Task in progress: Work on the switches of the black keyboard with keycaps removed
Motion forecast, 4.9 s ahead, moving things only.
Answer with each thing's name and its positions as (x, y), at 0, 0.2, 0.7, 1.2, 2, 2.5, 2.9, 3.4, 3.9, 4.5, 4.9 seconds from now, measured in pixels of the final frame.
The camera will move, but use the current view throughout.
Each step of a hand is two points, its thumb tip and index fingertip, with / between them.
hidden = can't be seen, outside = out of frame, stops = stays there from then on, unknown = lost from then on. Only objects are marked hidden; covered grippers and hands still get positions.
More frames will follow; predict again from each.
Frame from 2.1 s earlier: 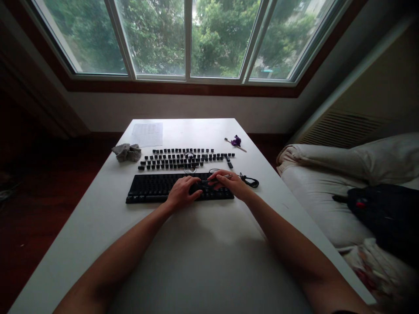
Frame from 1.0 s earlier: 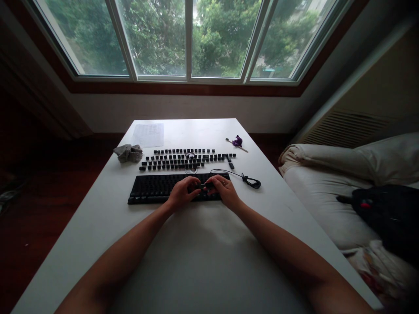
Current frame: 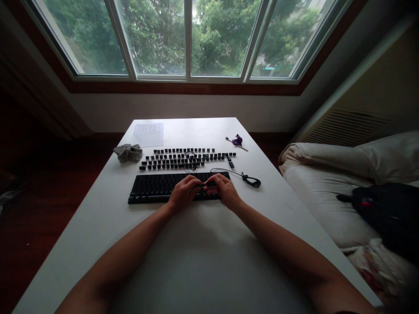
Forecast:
metal wire keycap puller: (206, 183) (205, 183) (208, 182) (194, 172) (195, 174) (196, 173) (195, 172) (197, 172) (209, 175) (203, 184) (203, 184)
black keycap: hidden hidden (197, 181) (190, 174) (191, 174) stops
left hand: (199, 188)/(202, 185) (198, 187)/(201, 184) (196, 184)/(197, 179) (187, 174)/(189, 171) (187, 174)/(189, 170) (187, 174)/(189, 170) (188, 176)/(187, 169) (189, 176)/(189, 171) (189, 176)/(190, 172) (194, 180)/(191, 176) (192, 178)/(191, 177)
right hand: (215, 177)/(211, 181) (216, 176)/(211, 181) (209, 183)/(205, 182) (197, 172)/(195, 171) (199, 176)/(195, 172) (200, 175)/(196, 171) (201, 173)/(196, 172) (202, 172)/(198, 172) (205, 171)/(201, 174) (197, 180)/(194, 176) (197, 180)/(194, 177)

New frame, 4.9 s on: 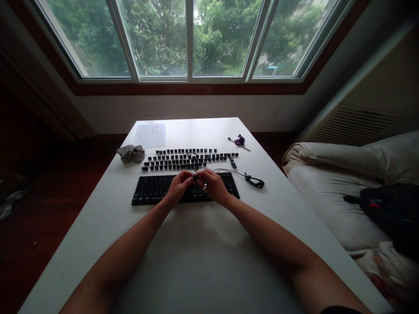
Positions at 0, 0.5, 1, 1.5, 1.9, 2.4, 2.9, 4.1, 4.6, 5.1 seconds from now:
metal wire keycap puller: (205, 185) (216, 167) (215, 168) (216, 167) (222, 164) (238, 163) (236, 170) (234, 174) (236, 178) (239, 174)
black keycap: (195, 177) (208, 161) stops
left hand: (194, 179)/(194, 177) (205, 193)/(207, 192) (205, 196)/(207, 195) stops
right hand: (200, 181)/(196, 178) (211, 164)/(210, 161) (213, 165)/(211, 163) (215, 165)/(211, 163) (221, 159)/(215, 159) (233, 165)/(231, 167) (233, 171)/(232, 173) (231, 178)/(232, 179) (234, 178)/(231, 180) (235, 175)/(232, 178)

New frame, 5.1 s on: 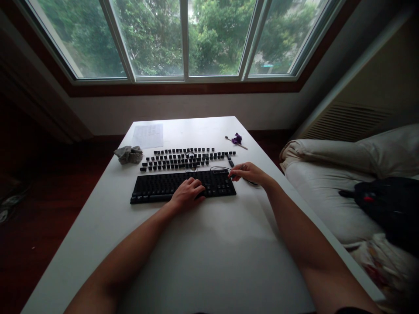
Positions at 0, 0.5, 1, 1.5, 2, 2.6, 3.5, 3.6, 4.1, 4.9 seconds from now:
metal wire keycap puller: (236, 172) (239, 170) (223, 172) (214, 176) (210, 179) (211, 180) (205, 182) (204, 182) (203, 183) (217, 162)
black keycap: hidden hidden hidden hidden hidden hidden hidden hidden (201, 185) (212, 162)
left hand: (204, 198)/(205, 192) (204, 197)/(205, 192) (202, 190)/(203, 182) (201, 190)/(202, 185) (200, 191)/(203, 181) (202, 192)/(206, 187) (199, 189)/(200, 184) (199, 189)/(200, 184) (198, 190)/(201, 184) (201, 192)/(203, 191)
right hand: (232, 173)/(229, 176) (236, 169)/(232, 173) (221, 172)/(215, 174) (214, 175)/(208, 177) (213, 172)/(209, 177) (214, 172)/(211, 178) (205, 185)/(205, 183) (204, 187)/(204, 184) (204, 188)/(204, 186) (213, 164)/(214, 163)

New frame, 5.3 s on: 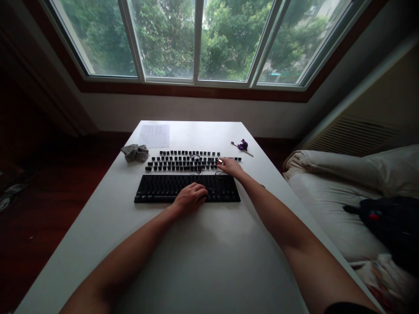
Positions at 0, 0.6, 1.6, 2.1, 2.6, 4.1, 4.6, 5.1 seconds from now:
metal wire keycap puller: (223, 164) (213, 169) (153, 174) (160, 178) (153, 182) (144, 187) stops
left hand: (206, 197)/(209, 196) (144, 179)/(146, 176) (143, 188)/(146, 187) (145, 195)/(144, 194) (145, 195)/(145, 194) unknown
right hand: (219, 166)/(219, 165) (211, 168)/(207, 167) (150, 174)/(148, 173) (157, 174)/(156, 170) (149, 177)/(151, 177) (139, 197)/(145, 193) (143, 193)/(145, 191) (147, 186)/(148, 186)

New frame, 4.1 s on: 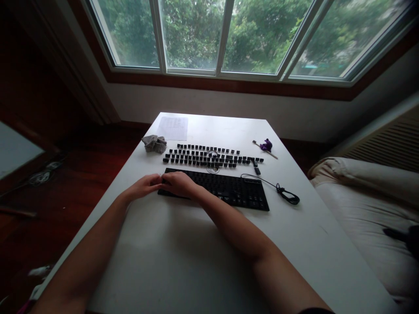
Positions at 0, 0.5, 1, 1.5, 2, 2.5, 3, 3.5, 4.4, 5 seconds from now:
metal wire keycap puller: (164, 179) (165, 179) (167, 178) (176, 174) (173, 173) (173, 173) (173, 169) (179, 167) (174, 165) (173, 166)
wide black keycap: hidden hidden (163, 180) (161, 172) (165, 164) (165, 163) hidden hidden hidden hidden
right hand: (159, 188)/(164, 185) (162, 184)/(164, 182) (166, 178)/(167, 178) (174, 172)/(175, 174) (173, 173)/(174, 175) (172, 174)/(173, 175) (174, 172)/(174, 169) (179, 163)/(177, 165) (175, 168)/(175, 168) (175, 175)/(176, 175)

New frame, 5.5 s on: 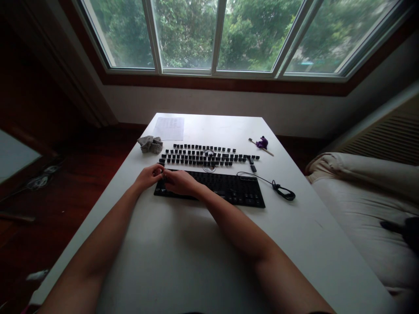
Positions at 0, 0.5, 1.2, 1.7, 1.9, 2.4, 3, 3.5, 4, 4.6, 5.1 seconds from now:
metal wire keycap puller: (166, 172) (169, 171) (172, 169) (175, 165) (176, 165) (182, 166) (184, 169) (184, 170) (186, 175) (185, 175) (181, 177)
black keycap: hidden hidden (167, 169) (172, 169) (173, 169) (178, 172) (177, 172) (167, 163) stops
left hand: (162, 176)/(164, 172) (165, 175)/(164, 172) (165, 172)/(167, 169) (171, 174)/(173, 166) (171, 176)/(174, 167) (175, 179)/(179, 174) (175, 177)/(177, 174) (167, 166)/(168, 163) (168, 166)/(169, 164) (168, 166)/(169, 163) (167, 179)/(170, 177)
right hand: (166, 186)/(164, 183) (168, 183)/(168, 184) (176, 170)/(175, 170) (178, 165)/(178, 165) (179, 164)/(179, 164) (181, 165)/(182, 165) (184, 164)/(185, 164) (182, 166)/(183, 167) (180, 175)/(180, 177) (179, 175)/(179, 178) (178, 173)/(176, 174)

